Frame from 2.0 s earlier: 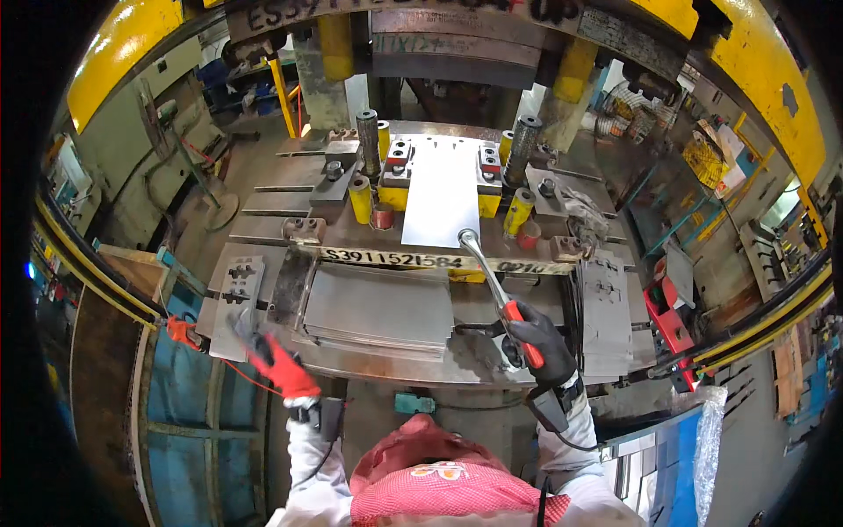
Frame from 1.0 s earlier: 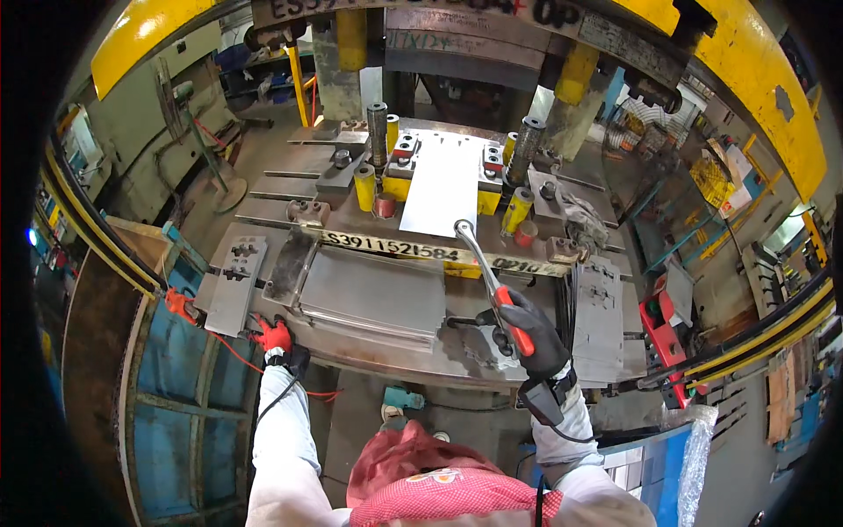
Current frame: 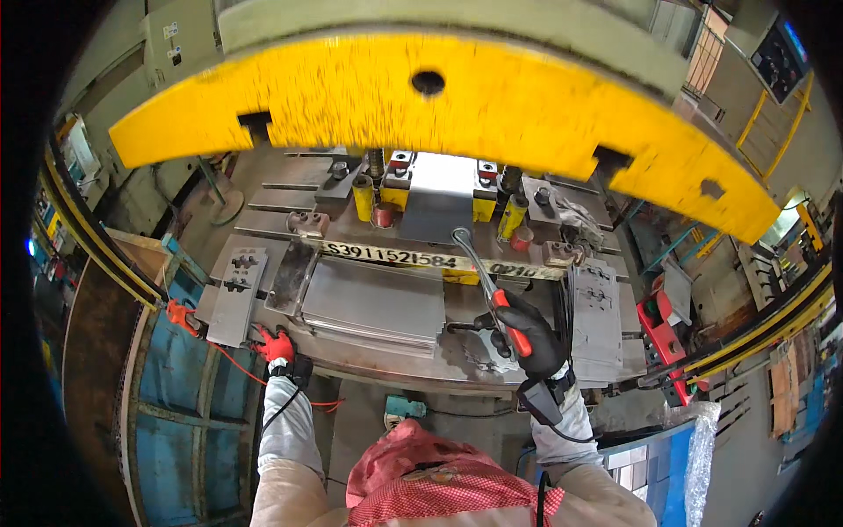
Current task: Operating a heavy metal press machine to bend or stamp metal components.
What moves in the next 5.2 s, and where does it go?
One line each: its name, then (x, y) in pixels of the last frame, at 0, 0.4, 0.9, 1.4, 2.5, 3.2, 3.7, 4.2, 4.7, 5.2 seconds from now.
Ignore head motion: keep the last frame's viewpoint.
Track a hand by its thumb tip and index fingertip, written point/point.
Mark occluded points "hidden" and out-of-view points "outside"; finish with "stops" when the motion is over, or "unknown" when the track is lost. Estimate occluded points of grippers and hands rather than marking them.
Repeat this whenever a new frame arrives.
red-handled magnetic pickup tool: (493, 290) (488, 289) (498, 289) (485, 293) (532, 383) (519, 398) (523, 403) (505, 401) (513, 403) (508, 410)
rectangular metal sheet: (439, 194) (435, 202) (448, 198) (434, 196) (442, 196) (443, 181) stops
small stamped metal part: hidden hidden hidden hidden (511, 317) (492, 349) stops
left hand: (280, 329)/(254, 323) (279, 328)/(253, 322) (285, 323)/(259, 317) (382, 318)/(377, 286) (424, 236)/(441, 234) (425, 203)/(444, 204) (424, 196)/(443, 195) (293, 335)/(275, 318) (301, 362)/(288, 333) (296, 361)/(287, 333)
right hand: (506, 310)/(488, 301) (503, 311)/(487, 295) (507, 309)/(491, 295) (497, 318)/(486, 300) (529, 410)/(528, 384) (519, 422)/(521, 398) (523, 429)/(521, 407) (510, 426)/(501, 413) (520, 427)/(510, 414) (517, 434)/(507, 420)

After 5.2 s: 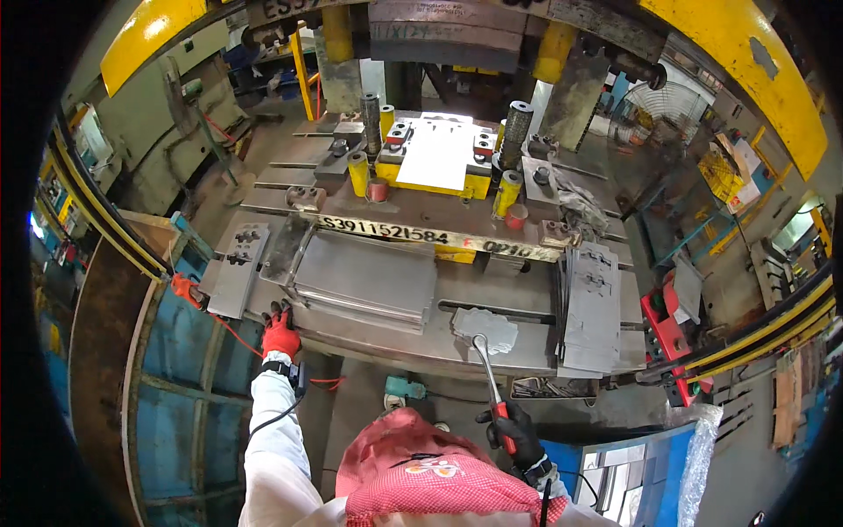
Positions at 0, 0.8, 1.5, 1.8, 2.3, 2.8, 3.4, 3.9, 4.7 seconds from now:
red-handled magnetic pickup tool: (495, 394) (489, 390) (490, 377) (495, 232) (489, 165) (508, 381) (524, 352) (468, 359) (468, 212)
rectangular metal sheet: (437, 152) (437, 152) (437, 152) (437, 152) (437, 152) (444, 153) (376, 269) (397, 285) (421, 166)
small stamped metal part: hidden hidden hidden hidden (444, 108) (482, 320) (463, 318) stops
left hand: (295, 333)/(288, 305) (295, 333)/(288, 304) (299, 330)/(289, 304) (295, 344)/(282, 324) (398, 236)/(409, 230) (438, 173)/(449, 173) (332, 218)/(341, 206) (381, 195)/(395, 194) (389, 200)/(425, 193)
right hand: (501, 419)/(494, 405) (494, 419)/(492, 390) (496, 410)/(491, 377) (499, 259)/(495, 238) (495, 182)/(488, 178) (504, 405)/(507, 386) (518, 397)/(530, 350) (475, 404)/(472, 358) (472, 228)/(468, 217)

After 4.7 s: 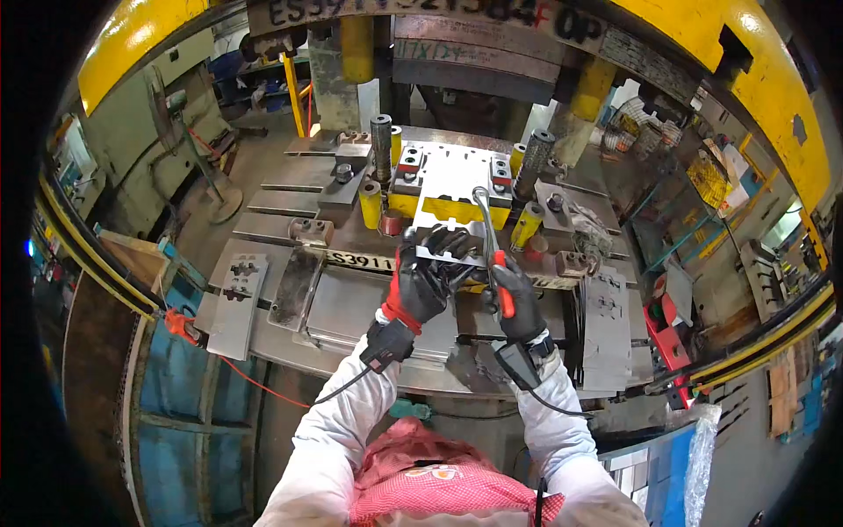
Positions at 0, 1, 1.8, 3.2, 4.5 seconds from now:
red-handled magnetic pickup tool: (495, 250) (520, 312) stops
left hand: (413, 239)/(449, 230) (420, 239)/(444, 235) (314, 354)/(296, 337) unknown
right hand: (502, 268)/(493, 254) (535, 336)/(518, 321) (540, 333)/(520, 316) (537, 332)/(520, 318) (531, 336)/(514, 321)

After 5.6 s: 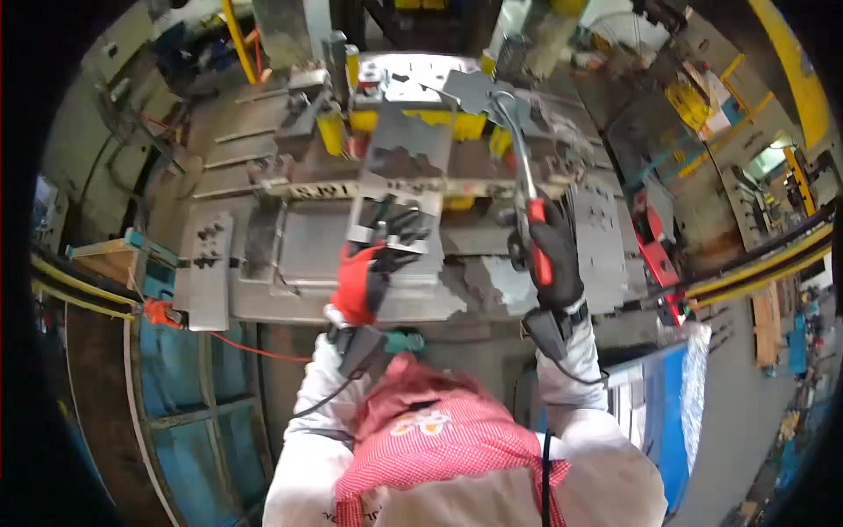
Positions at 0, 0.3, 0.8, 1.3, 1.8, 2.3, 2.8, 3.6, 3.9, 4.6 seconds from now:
red-handled magnetic pickup tool: (529, 188) (530, 325) (533, 281) (480, 251) (507, 361) (505, 250) (497, 220) (500, 215) stops
rectangular metal sheet: (402, 178) (294, 262) hidden hidden hidden hidden hidden hidden hidden hidden
rectangular metal sheet: (329, 242) (329, 242) (329, 242) (329, 242) (366, 288) (438, 119) (433, 107) (428, 108) (441, 106) (439, 108)
small stamped metal part: (481, 95) (495, 277) stops
left hand: (382, 235)/(393, 219) (229, 367)/(231, 338) (95, 410)/(99, 410) (313, 341)/(313, 331) (399, 345)/(397, 314) (404, 149)/(417, 144) (398, 159)/(420, 148) (408, 153)/(436, 171) (293, 275)/(275, 270) (290, 304)/(266, 287)
right hand: (528, 213)/(518, 183) (536, 352)/(533, 325) (536, 315)/(533, 290) (495, 276)/(482, 253) (529, 392)/(507, 352) (520, 290)/(506, 256) (516, 250)/(498, 227) (525, 236)/(498, 221) (530, 234)/(503, 223) (523, 234)/(496, 220)

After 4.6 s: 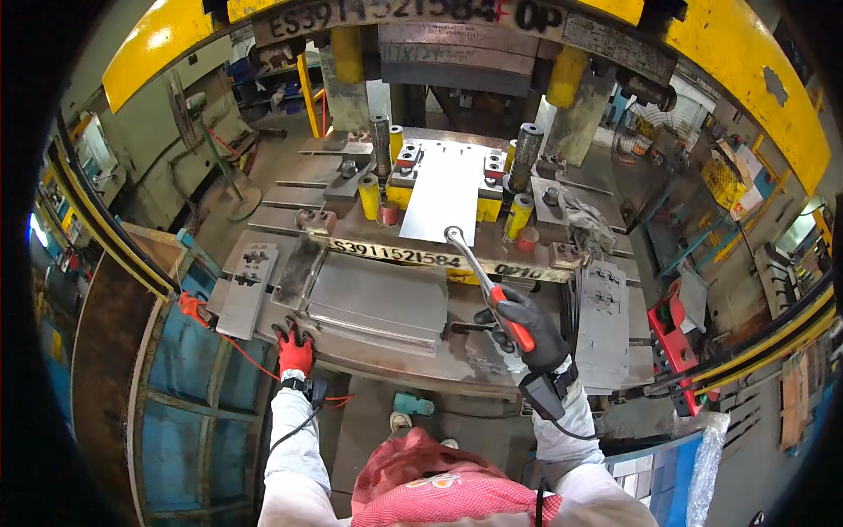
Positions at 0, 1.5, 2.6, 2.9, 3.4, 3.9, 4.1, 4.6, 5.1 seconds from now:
red-handled magnetic pickup tool: (491, 286) (501, 281) (501, 277) (501, 279) (511, 313) (517, 318) (517, 329) (502, 275) (508, 276)
left hand: (309, 340)/(291, 320) (311, 338)/(293, 321) (306, 344)/(291, 336) (396, 281)/(401, 276) (428, 227)/(441, 233) (433, 230)/(435, 235) (426, 224)/(438, 226) (422, 228)/(426, 231) (421, 223)/(437, 227)
right hand: (504, 305)/(488, 293) (519, 296)/(498, 288) (521, 291)/(501, 283) (522, 291)/(503, 285) (525, 340)/(510, 311) (533, 348)/(519, 320) (529, 357)/(513, 329) (518, 306)/(506, 287) (524, 292)/(505, 284)

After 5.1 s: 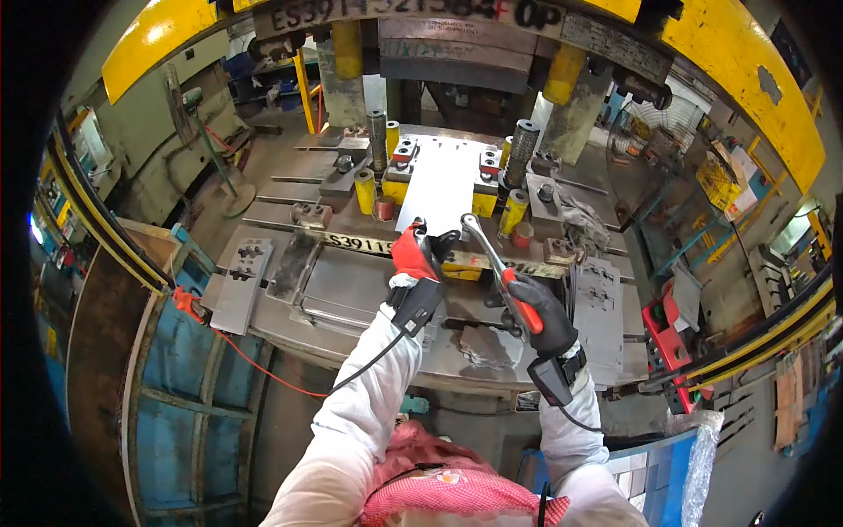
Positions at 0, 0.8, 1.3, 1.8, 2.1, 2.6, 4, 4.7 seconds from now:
red-handled magnetic pickup tool: (503, 270) (503, 270) (501, 271) (521, 377) (513, 425) (505, 413) (490, 178) (516, 406)
small stamped metal part: hidden hidden hidden hidden hidden hidden (454, 130) (491, 345)
right hand: (519, 286)/(500, 278) (518, 283)/(498, 279) (517, 285)/(499, 279) (528, 405)/(519, 380) (520, 448)/(512, 429) (514, 436)/(503, 415) (497, 198)/(493, 183) (516, 426)/(515, 410)

